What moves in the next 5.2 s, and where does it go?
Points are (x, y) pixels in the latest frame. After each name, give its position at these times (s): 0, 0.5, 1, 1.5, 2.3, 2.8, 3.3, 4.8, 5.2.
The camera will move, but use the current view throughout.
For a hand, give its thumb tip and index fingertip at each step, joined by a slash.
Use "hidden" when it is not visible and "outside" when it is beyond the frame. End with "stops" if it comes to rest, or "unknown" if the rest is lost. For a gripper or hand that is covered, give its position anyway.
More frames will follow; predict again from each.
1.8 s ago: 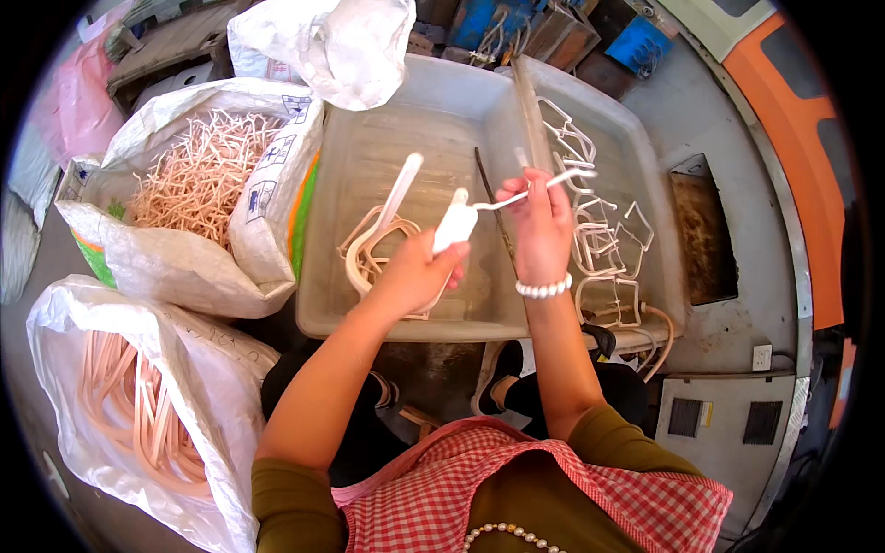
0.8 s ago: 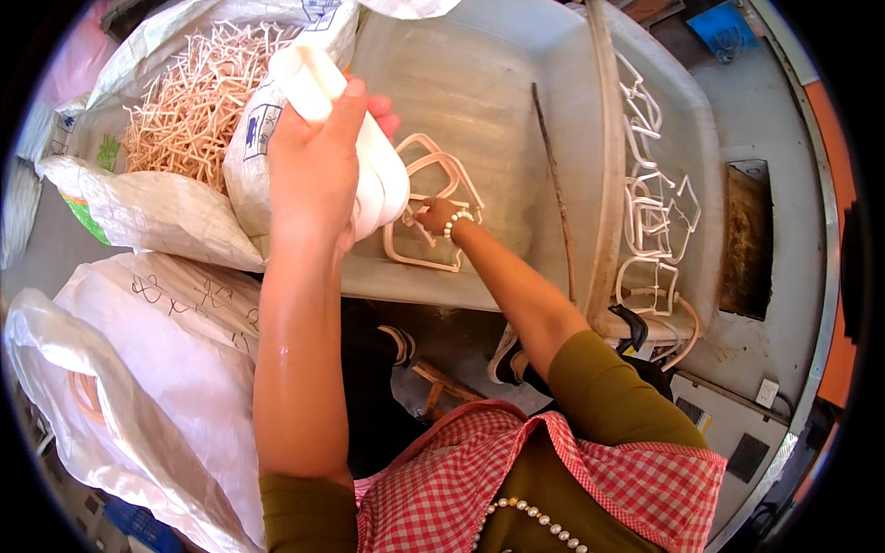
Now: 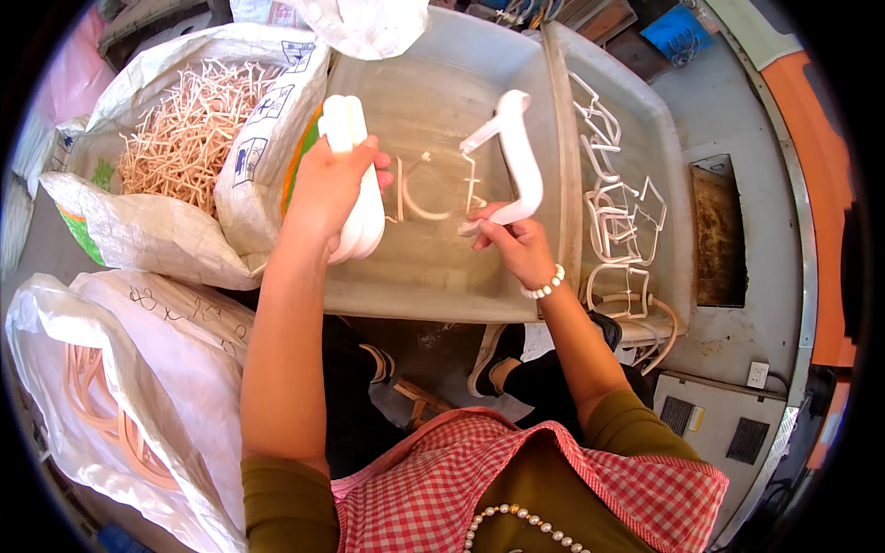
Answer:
bunch of pale pink plastic handles: (354, 187) (406, 210) (423, 245) (445, 252) (404, 230) (441, 227) (437, 237) (336, 174) (390, 212)
pale pink U-shaped plastic handle: (517, 159) (480, 239) (455, 290) (454, 307) hidden hidden hidden hidden hidden
pale pink U-shaped plastic handle: (431, 191) (431, 191) (431, 191) (431, 191) (431, 191) (431, 191) (431, 191) (412, 205) (448, 214)
left hand: (376, 138)/(376, 144) (387, 120)/(430, 144) (450, 204)/(457, 185) (421, 233)/(444, 206) (447, 211)/(439, 197) (455, 185)/(453, 177) (482, 244)/(473, 213) (349, 129)/(339, 125) (421, 177)/(413, 170)
right hand: (485, 225)/(477, 218) (542, 255)/(535, 244) (526, 270)/(509, 257) (499, 233)/(496, 186) (551, 194)/(561, 192) (496, 205)/(497, 182) (494, 173)/(460, 184) (420, 245)/(424, 243) (458, 180)/(453, 181)

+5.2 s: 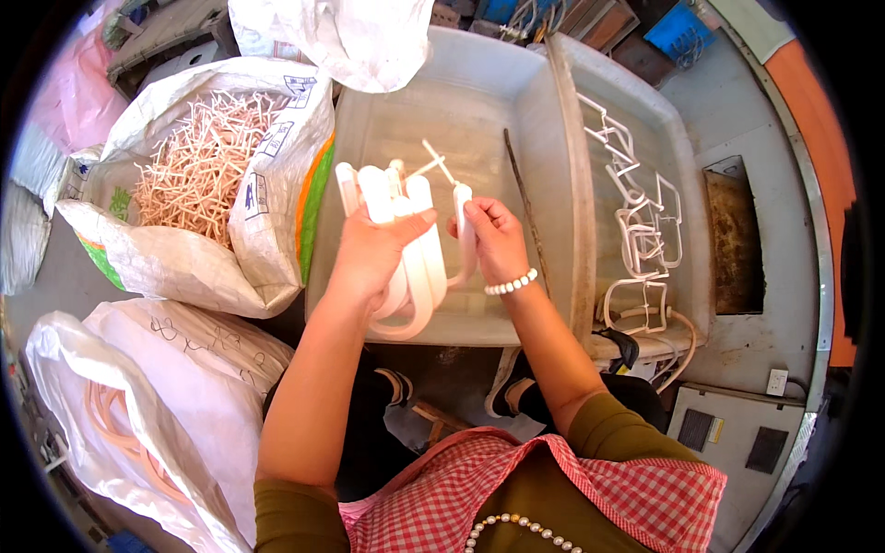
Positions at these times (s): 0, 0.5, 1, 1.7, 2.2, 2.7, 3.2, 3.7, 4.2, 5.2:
bunch of pale pink plastic handles: (398, 246) (447, 261) (425, 243) (427, 284) (492, 346) (504, 418) (509, 444) outside hidden (187, 503)
pale pink U-shaped plastic handle: (459, 242) (480, 243) hidden hidden hidden hidden hidden hidden hidden hidden
white sack of pink plastic handles: (152, 422) (152, 422) (152, 422) (152, 422) (152, 422) (152, 422) (152, 422) (152, 422) (152, 422) (164, 441)
left hand: (426, 210)/(420, 203) (477, 232)/(472, 213) (484, 247)/(477, 229) (454, 220)/(455, 207) (496, 295)/(499, 284) (426, 323)/(505, 349) (529, 486)/(559, 443) outside unknown
right hand: (467, 207)/(462, 209) (520, 177)/(486, 185) (438, 351)/(420, 345) (451, 252)/(433, 233) (514, 326)/(503, 307) (548, 389)/(538, 385) (494, 376)/(483, 360) (506, 387)/(534, 441) (255, 484)/(241, 390) (223, 505)/(219, 453)

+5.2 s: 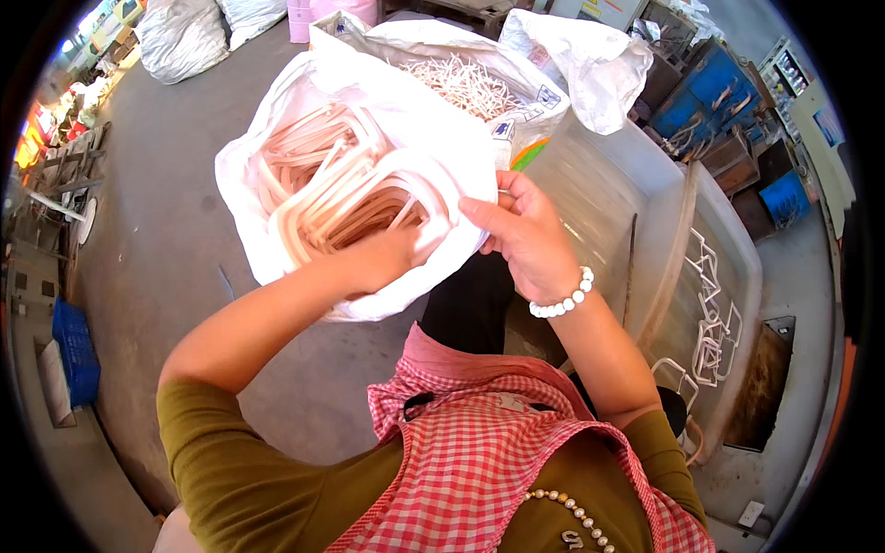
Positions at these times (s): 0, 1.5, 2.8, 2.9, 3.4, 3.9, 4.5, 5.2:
bunch of pale pink plastic handles: (376, 207) (393, 229) (399, 232) (399, 232) (399, 232) hidden hidden hidden
white sack of pink plastic handles: (357, 187) (371, 192) (375, 202) (373, 202) (382, 190) (368, 174) (372, 188) hidden
left hand: (433, 252)/(433, 246) (403, 190)/(381, 177) (384, 159)/(372, 135) (394, 217)/(396, 161) (364, 261)/(366, 208) (241, 263)/(255, 250) (260, 267)/(265, 240) (619, 300)/(633, 275)
right hand: (469, 199)/(478, 185) (475, 201)/(502, 176) (417, 344)/(414, 301) (437, 340)/(426, 313) (449, 320)/(443, 304) (451, 243)/(438, 233) (582, 343)/(588, 331) (640, 331)/(647, 326)

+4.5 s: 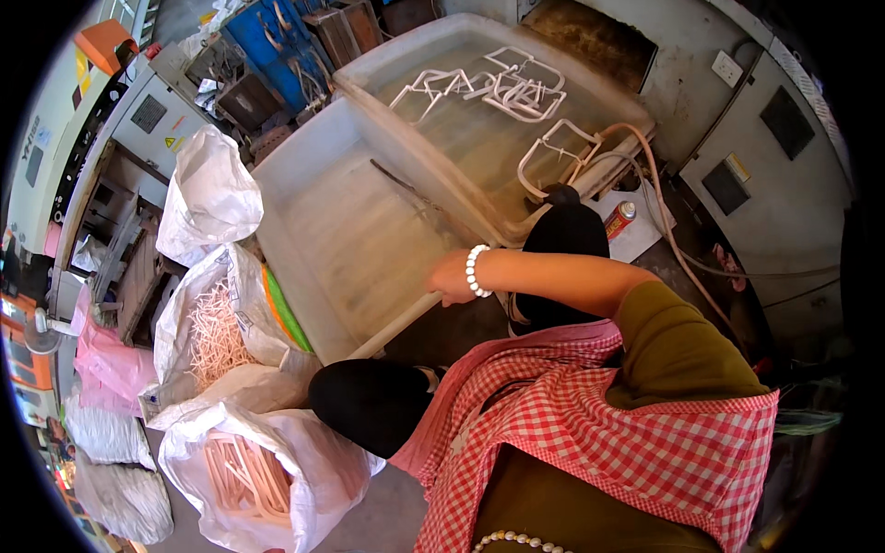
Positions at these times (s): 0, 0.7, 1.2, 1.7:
left hand: outside (380, 293)/(359, 269) (385, 288)/(377, 272) (403, 288)/(396, 271)
right hand: (443, 306)/(434, 294) (441, 242)/(440, 228) (522, 216)/(535, 220) (479, 236)/(486, 239)

